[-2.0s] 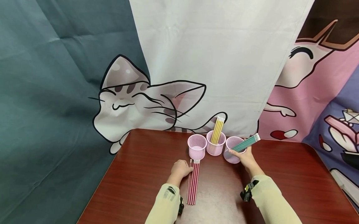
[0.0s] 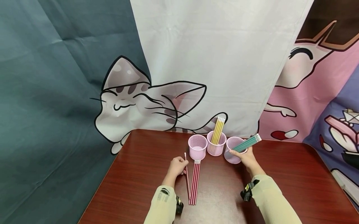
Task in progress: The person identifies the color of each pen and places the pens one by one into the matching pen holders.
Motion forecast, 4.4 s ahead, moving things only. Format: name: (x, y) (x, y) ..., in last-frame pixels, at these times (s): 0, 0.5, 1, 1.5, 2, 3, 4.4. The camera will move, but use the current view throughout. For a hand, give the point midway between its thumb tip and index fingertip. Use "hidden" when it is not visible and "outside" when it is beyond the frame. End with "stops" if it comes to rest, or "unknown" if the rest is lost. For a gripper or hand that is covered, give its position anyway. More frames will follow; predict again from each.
red striped pencil: (187, 176) (186, 166) (187, 148) (185, 144) (183, 140) (191, 146) (191, 144)
left hand: (186, 165) (183, 154) (180, 142) (177, 137) (175, 136) (184, 144) (186, 144)

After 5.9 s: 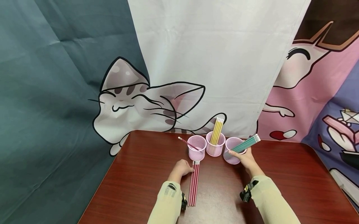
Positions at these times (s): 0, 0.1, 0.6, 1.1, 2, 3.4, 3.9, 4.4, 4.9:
red striped pencil: (191, 184) (191, 183) (190, 184) (189, 183) (190, 183) (191, 143) stops
left hand: (191, 172) (191, 172) (191, 172) (190, 172) (190, 172) (186, 136) (182, 135) (181, 140) (183, 144)

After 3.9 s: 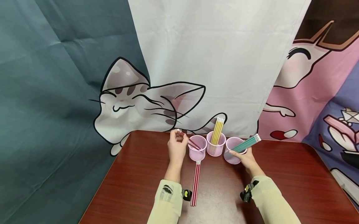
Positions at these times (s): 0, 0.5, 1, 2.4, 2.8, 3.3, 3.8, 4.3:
left hand: (182, 135) (181, 140) (183, 144) (194, 172) (194, 173) stops

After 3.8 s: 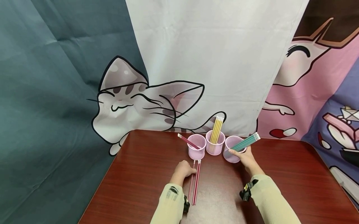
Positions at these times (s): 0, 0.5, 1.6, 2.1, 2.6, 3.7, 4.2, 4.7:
red striped pencil: (191, 182) (190, 182) (190, 172) (191, 164) (188, 144) stops
left hand: (193, 173) (191, 173) (191, 160) (191, 150) (182, 134) (183, 142) stops

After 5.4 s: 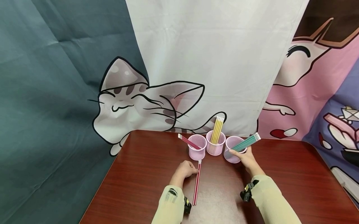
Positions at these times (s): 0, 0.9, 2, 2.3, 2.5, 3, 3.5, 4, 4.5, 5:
red striped pencil: (196, 182) (194, 183) (197, 174) (199, 162) (199, 157) (196, 145) (188, 137) (187, 142) (188, 144) (189, 144)
left hand: (196, 173) (195, 176) (199, 167) (201, 157) (200, 151) (194, 139) (184, 136) (181, 139) (183, 143) (185, 144)

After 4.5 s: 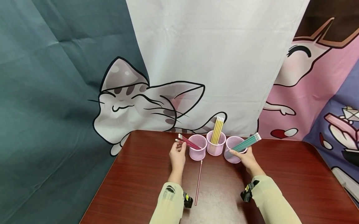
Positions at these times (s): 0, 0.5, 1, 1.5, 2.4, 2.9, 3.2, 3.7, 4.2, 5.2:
red striped pencil: (199, 183) (199, 183) (199, 183) (198, 183) (196, 182) (199, 176) (202, 171) (203, 162) (203, 153) (196, 136)
left hand: (184, 143) (185, 144) (187, 150) (200, 173) (199, 174) (202, 169) (204, 164) (203, 154) (202, 147) (193, 131)

